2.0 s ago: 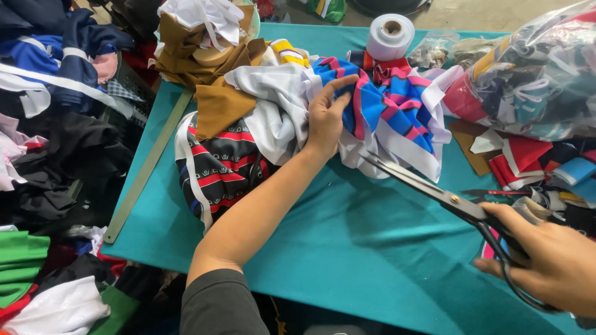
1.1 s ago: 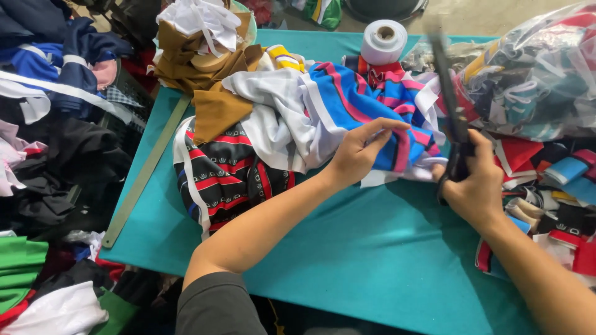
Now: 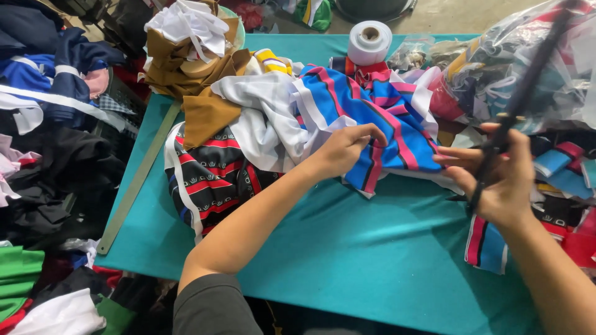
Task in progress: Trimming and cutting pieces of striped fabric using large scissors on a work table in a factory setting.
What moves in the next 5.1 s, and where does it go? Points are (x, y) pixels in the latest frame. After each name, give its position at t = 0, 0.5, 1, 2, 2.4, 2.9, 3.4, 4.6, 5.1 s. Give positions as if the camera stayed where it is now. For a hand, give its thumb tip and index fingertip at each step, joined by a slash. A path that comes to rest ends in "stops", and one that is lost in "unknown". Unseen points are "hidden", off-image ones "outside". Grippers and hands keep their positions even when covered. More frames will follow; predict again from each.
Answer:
large black-handled scissors: (508, 121) (437, 127) (434, 160) (410, 197) (403, 184) (398, 180) (399, 183) stops
left hand: (368, 136)/(385, 146) (380, 147)/(393, 149) (365, 122)/(366, 95) (370, 127)/(359, 78) (378, 137)/(364, 81) (379, 140)/(365, 81) (377, 135)/(368, 84) (376, 128)/(369, 83) (382, 138)/(368, 83)
right hand: (449, 175)/(479, 134) (415, 179)/(439, 137) (450, 215)/(422, 154) (446, 239)/(400, 204) (417, 233)/(391, 198) (396, 235)/(389, 204) (391, 235)/(387, 207) stops

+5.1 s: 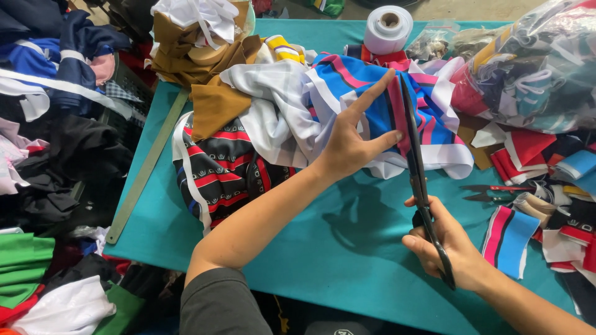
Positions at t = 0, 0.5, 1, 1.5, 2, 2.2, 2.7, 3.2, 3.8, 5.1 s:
large black-handled scissors: (418, 182) (419, 182) (419, 183) (419, 181) (458, 183) (480, 160) (446, 114) (572, 113) (454, 107) (456, 120)
blue and pink striped fabric: (391, 107) (392, 107) (391, 106) (391, 107) (385, 110) (381, 112) (382, 106) (394, 110) (393, 108) (407, 125)
left hand: (402, 133)/(390, 73) (402, 132)/(392, 75) (406, 137)/(392, 75) (400, 135)/(392, 80) (345, 87)/(354, 71) (360, 104)/(376, 85) (387, 127)/(402, 112) (393, 134)/(407, 131) (384, 123)/(404, 113) (336, 70)/(342, 69)
right hand: (406, 239)/(404, 207) (407, 243)/(404, 207) (405, 240)/(404, 208) (406, 237)/(403, 206) (462, 242)/(482, 193) (452, 216)/(480, 168) (434, 158)/(460, 120) (499, 130)/(568, 108) (443, 144)/(470, 111) (439, 153)/(470, 124)

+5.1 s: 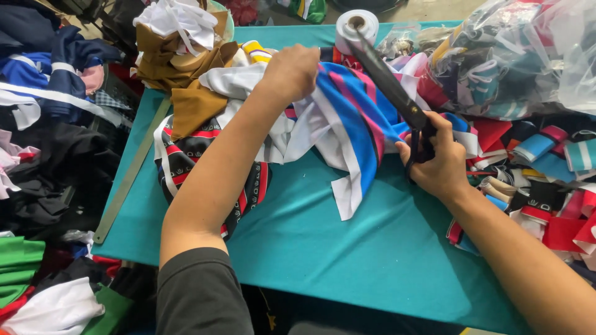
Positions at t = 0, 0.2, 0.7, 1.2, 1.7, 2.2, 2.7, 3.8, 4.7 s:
large black-handled scissors: (412, 111) (423, 106) (442, 103) (452, 106) (421, 104) (412, 112) (395, 109) (417, 154) (374, 161)
blue and pink striped fabric: (371, 119) (370, 115) (359, 110) (362, 112) (365, 110) (364, 109) (350, 104) (358, 111) (359, 111)
left hand: (305, 71)/(310, 70) (332, 89)/(324, 87) (366, 137)/(348, 144) (367, 156)/(380, 111) (364, 154)/(383, 131) (375, 150)/(389, 138) (356, 132)/(371, 120) (334, 104)/(333, 77) (342, 109)/(329, 69)
right hand: (400, 144)/(424, 114) (404, 139)/(433, 109) (413, 131)/(451, 104) (409, 139)/(450, 109) (394, 154)/(417, 110) (412, 166)/(401, 118) (405, 164)/(384, 119) (478, 174)/(414, 168) (406, 195)/(368, 171)

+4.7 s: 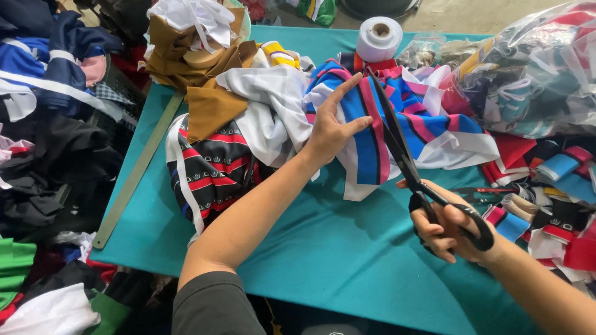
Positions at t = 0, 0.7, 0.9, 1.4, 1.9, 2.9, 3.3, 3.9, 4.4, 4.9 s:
left hand: (372, 117)/(360, 76) (389, 132)/(365, 74) (391, 133)/(366, 74) (392, 134)/(366, 74) (394, 138)/(367, 77) (395, 138)/(368, 78) (396, 140)/(370, 79) (398, 147)/(375, 82) (401, 150)/(377, 83) (400, 148)/(378, 86)
right hand: (449, 212)/(399, 184) (416, 216)/(390, 187) (413, 217)/(390, 188) (404, 218)/(390, 189) (405, 218)/(392, 189) (400, 218)/(391, 191) (398, 219)/(393, 190) stops

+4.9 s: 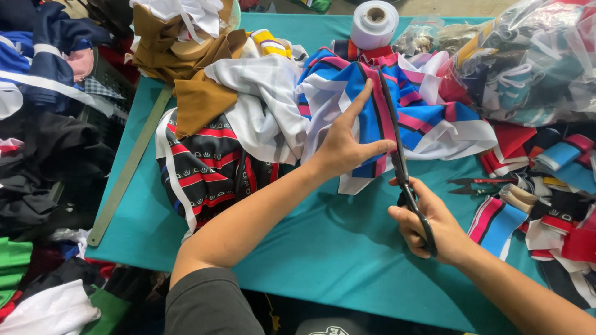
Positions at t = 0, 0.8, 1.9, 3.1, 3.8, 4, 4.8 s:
large black-handled scissors: (401, 168) (490, 148) (428, 107) (534, 124) (435, 119) (440, 121) (455, 113)
blue and pink striped fabric: (389, 112) (376, 111) (376, 111) (386, 137) (384, 142) (383, 147) (388, 146)
left hand: (395, 141)/(372, 76) (345, 97)/(353, 75) (397, 159)/(413, 156) (367, 201)/(367, 192) (357, 106)/(330, 124) (346, 111)/(323, 122) (365, 137)/(347, 117)
right hand: (392, 209)/(387, 184) (467, 209)/(492, 146) (422, 152)/(448, 107) (467, 142)/(523, 120) (432, 152)/(451, 120) (433, 150)/(454, 121) (436, 147)/(466, 115)

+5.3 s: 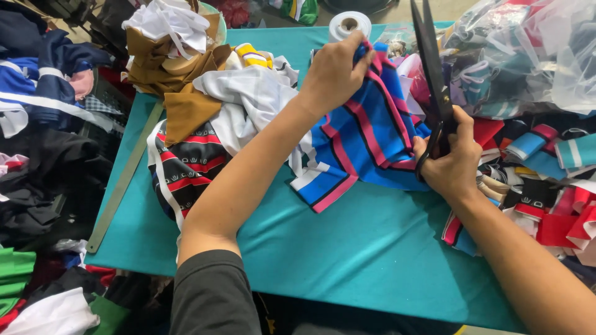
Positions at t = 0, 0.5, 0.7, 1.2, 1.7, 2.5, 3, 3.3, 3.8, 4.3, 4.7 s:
large black-handled scissors: (442, 102) (465, 98) (463, 96) (458, 101) (385, 136) (426, 112) (424, 110) (427, 112) (406, 124) (402, 113) (416, 108)
blue and pink striped fabric: (368, 130) (370, 124) (367, 123) (366, 122) (364, 116) (369, 119) (363, 119) (364, 120) (361, 120) (365, 118) (367, 115)
left hand: (375, 55)/(370, 45) (349, 128)/(326, 121) (337, 91)/(332, 81) (338, 138)/(324, 139) (339, 140)/(330, 139) (354, 145)/(353, 107) (346, 133)/(348, 117) (346, 131)/(344, 116) (365, 159)/(372, 142) (349, 144)/(368, 133) (359, 140)/(377, 138)
right hand: (416, 138)/(446, 107) (427, 129)/(469, 101) (426, 128)/(469, 100) (423, 130)/(465, 106) (394, 156)/(395, 122) (413, 140)/(436, 108) (412, 140)/(435, 108) (415, 135)/(442, 107) (391, 153)/(416, 116) (391, 150)/(415, 108) (404, 145)/(428, 103)

